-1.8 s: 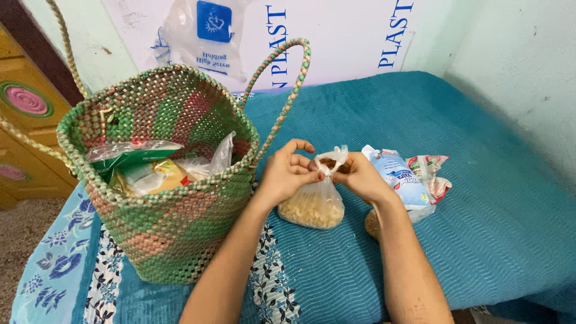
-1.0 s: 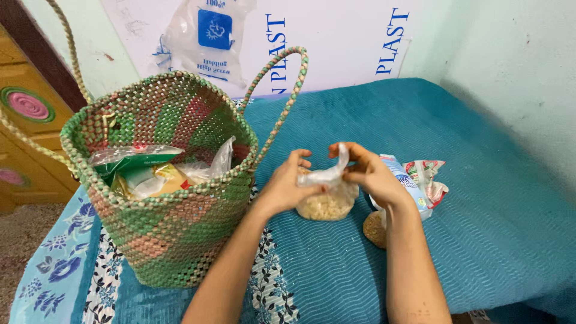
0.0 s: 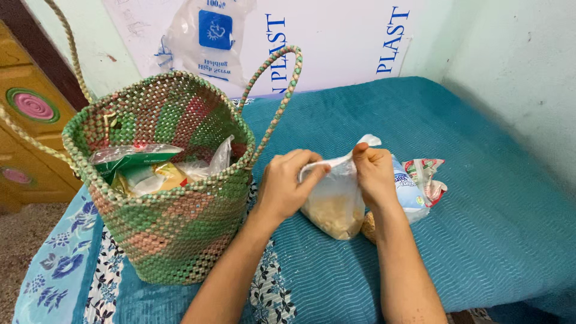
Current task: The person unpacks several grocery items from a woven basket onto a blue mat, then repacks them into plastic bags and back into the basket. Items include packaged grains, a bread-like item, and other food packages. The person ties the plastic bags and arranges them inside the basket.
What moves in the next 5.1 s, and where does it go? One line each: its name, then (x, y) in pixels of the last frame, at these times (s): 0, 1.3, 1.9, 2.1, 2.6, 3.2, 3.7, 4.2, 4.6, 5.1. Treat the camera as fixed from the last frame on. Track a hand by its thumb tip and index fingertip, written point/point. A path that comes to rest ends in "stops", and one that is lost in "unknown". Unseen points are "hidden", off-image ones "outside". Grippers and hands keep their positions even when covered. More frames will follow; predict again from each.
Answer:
large clear bag of pale yellow food: (335, 202) (343, 208) (335, 217) (333, 218) (329, 232) (349, 257) (358, 247) (310, 211) (334, 199) (311, 192)
left hand: (329, 171)/(317, 166) (308, 155)/(308, 147) (312, 168)/(315, 176) (320, 177)/(310, 174) (323, 165)/(317, 149) (369, 253)/(372, 232) (362, 219)/(359, 219) (315, 190)/(320, 193) (298, 153)/(316, 161) (309, 162)/(315, 158)
right hand: (359, 143)/(361, 172) (371, 150)/(380, 145) (393, 143)/(387, 148) (405, 149)/(404, 154) (325, 181)/(328, 159) (352, 162)/(343, 166) (385, 148)/(369, 145) (377, 157)/(374, 148) (322, 162)/(324, 151) (320, 183)/(311, 173)

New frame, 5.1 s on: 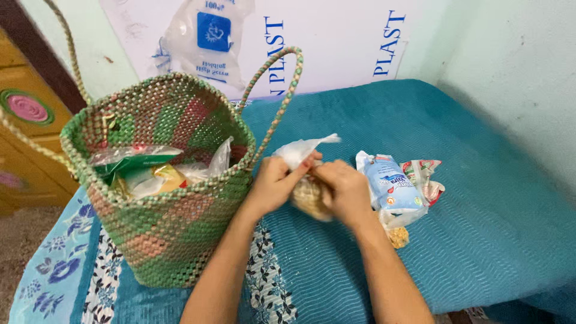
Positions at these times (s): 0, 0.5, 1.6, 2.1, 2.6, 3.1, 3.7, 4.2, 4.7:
large clear bag of pale yellow food: (311, 193) (333, 191) (324, 210) (324, 202) (313, 199) (308, 206) (308, 209) (305, 210) (309, 212)
left hand: (309, 163)/(315, 160) (324, 195)/(319, 188) (328, 193)/(322, 194) (317, 171)/(320, 184) (307, 171)/(308, 164) (306, 163)/(304, 160) (301, 162)/(305, 155) (292, 158)/(296, 149) (283, 151)/(293, 147)
right hand: (320, 184)/(311, 175) (347, 160)/(342, 156) (328, 188)/(315, 176) (328, 179)/(323, 172) (319, 186)/(319, 164) (308, 187)/(297, 177) (307, 189)/(297, 182) (297, 198)/(293, 185) (302, 197)/(293, 187)

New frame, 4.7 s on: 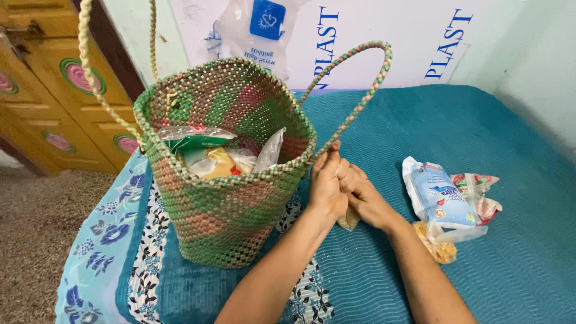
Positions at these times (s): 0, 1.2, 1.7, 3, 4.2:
large clear bag of pale yellow food: (348, 212) (351, 208) (376, 179) (289, 138) hidden
light blue packet: (440, 195) (440, 195) (440, 195) (474, 155) (285, 151)
red, white and green packet: (477, 195) (477, 195) (477, 195) (477, 195) (399, 169)
left hand: (332, 147)/(344, 144) (361, 165)/(351, 150) (384, 197)/(372, 148) (458, 201)/(478, 193) (251, 94)/(262, 80)
right hand: (343, 196)/(334, 185) (355, 190)/(350, 178) (414, 158)/(427, 138) (512, 189)/(451, 145) (400, 166)/(400, 152)

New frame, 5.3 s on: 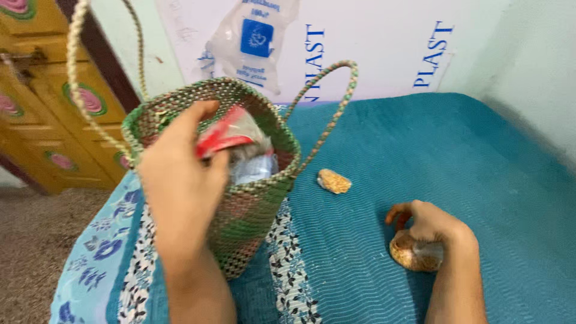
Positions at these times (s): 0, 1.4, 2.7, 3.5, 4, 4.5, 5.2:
small bag of grains with long knotted tail: (415, 251) (293, 150) (235, 160) stops
small wrapped bundle of grains: (334, 181) (337, 181) (353, 207) (233, 180) (213, 175) (237, 158) (333, 206)
left hand: (223, 145)/(209, 103) (267, 162)/(273, 126) (349, 223)/(355, 187) (213, 138)/(206, 111) (225, 170)/(218, 149) (237, 146)/(239, 126) (245, 142)/(239, 129)
right hand: (397, 246)/(391, 224) (351, 191)/(358, 177) (350, 207)/(341, 195) (348, 164)/(341, 167) (333, 166)/(328, 170) (336, 171)/(331, 172) (335, 202)/(330, 199)

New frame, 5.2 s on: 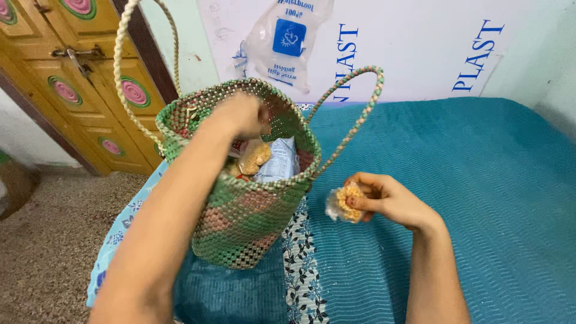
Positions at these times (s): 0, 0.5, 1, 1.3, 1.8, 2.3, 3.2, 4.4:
light blue packet: (280, 160) (280, 160) (280, 160) (280, 160) (280, 160) (287, 151) (251, 175) (364, 178)
small bag of grains with long knotted tail: (254, 156) (262, 146) (324, 147) (377, 182) (373, 196) (367, 194) hidden (379, 198)
small wrapped bundle of grains: (347, 203) (361, 210) stops
left hand: (267, 136)/(262, 123) (256, 138)/(256, 132) (286, 150)/(306, 119) (341, 160)/(347, 143) (267, 162)/(256, 147) (292, 165)/(282, 141) (249, 174)/(233, 199) (283, 148)/(268, 141)
right hand: (350, 201)/(346, 197) (367, 197)/(361, 192) (381, 200)/(361, 177) (367, 195)/(362, 163) (364, 192)/(365, 180) (359, 195)/(359, 184) (348, 267)/(390, 182) (388, 194)/(373, 178)

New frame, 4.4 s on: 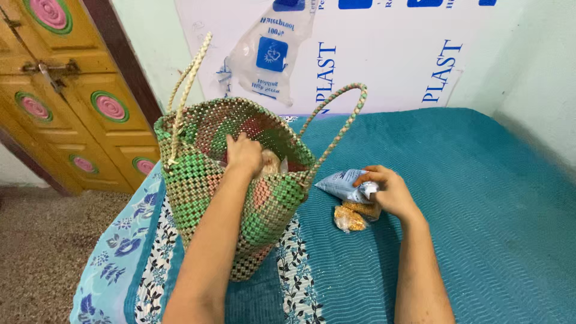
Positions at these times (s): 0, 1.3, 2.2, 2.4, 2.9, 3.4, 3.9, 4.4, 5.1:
large clear bag of pale yellow food: (269, 164) (451, 155) (316, 223) stops
light blue packet: (349, 185) (361, 180) stops
red, white and green packet: (258, 156) (258, 156) (257, 173) (261, 172) (277, 148) (423, 153) (347, 209) stops
green and gold food packet: (227, 162) (227, 162) (227, 162) (227, 162) (227, 162) (227, 162) (227, 162) (234, 158) (243, 153)
left hand: (270, 160)/(255, 153) (237, 160)/(236, 167) (265, 176)/(253, 168) (254, 175)/(251, 162) (243, 151)/(243, 138) (275, 139)/(268, 132) (222, 182)/(220, 159) (223, 158)/(222, 146) (200, 119)/(196, 121)
right hand: (371, 200)/(357, 185) (434, 169)/(472, 167) (324, 198)/(322, 174) (327, 195)/(322, 174) (375, 170)/(378, 160) (425, 161)/(452, 159) (345, 184)/(354, 175) (345, 181)/(351, 171) (359, 172)/(362, 168)

